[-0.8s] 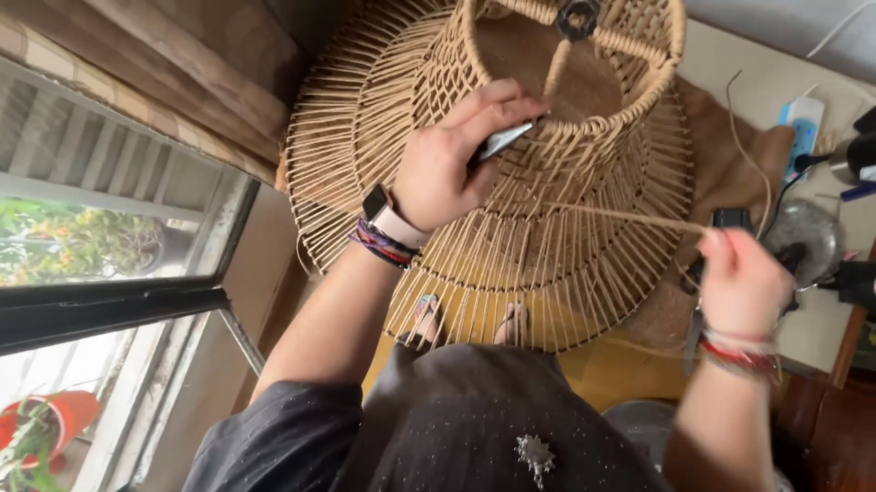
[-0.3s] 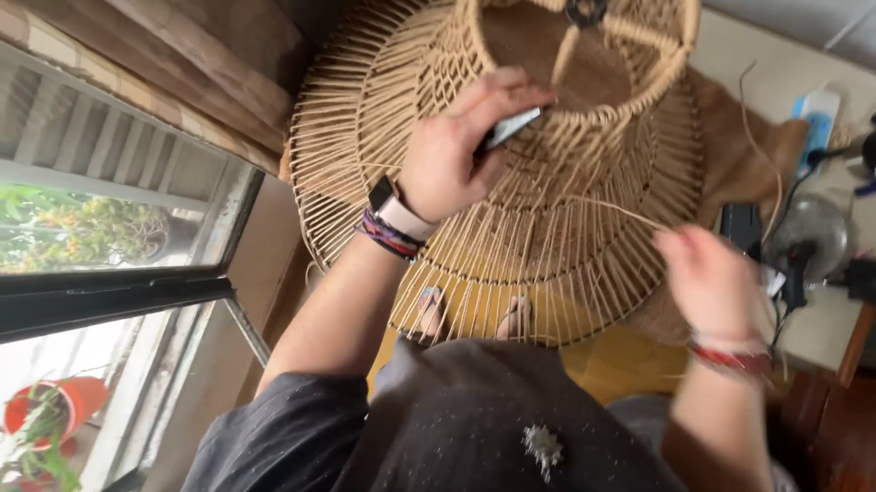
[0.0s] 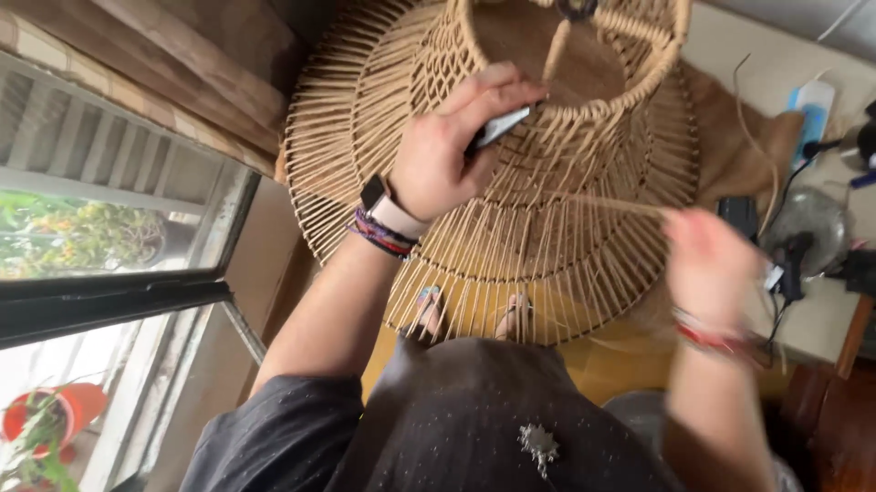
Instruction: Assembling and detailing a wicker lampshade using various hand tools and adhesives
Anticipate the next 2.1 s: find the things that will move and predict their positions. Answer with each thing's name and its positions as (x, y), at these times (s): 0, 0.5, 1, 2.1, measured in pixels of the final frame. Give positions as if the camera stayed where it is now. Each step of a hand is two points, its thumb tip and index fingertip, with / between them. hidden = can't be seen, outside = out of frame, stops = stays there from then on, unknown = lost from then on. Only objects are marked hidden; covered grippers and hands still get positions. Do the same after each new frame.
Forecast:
tan wicker strand: (637, 208) (644, 223) (605, 208) (610, 217)
right hand: (656, 210)/(657, 236) (662, 228)/(656, 236) (635, 229)/(620, 232) (630, 212)/(628, 207)

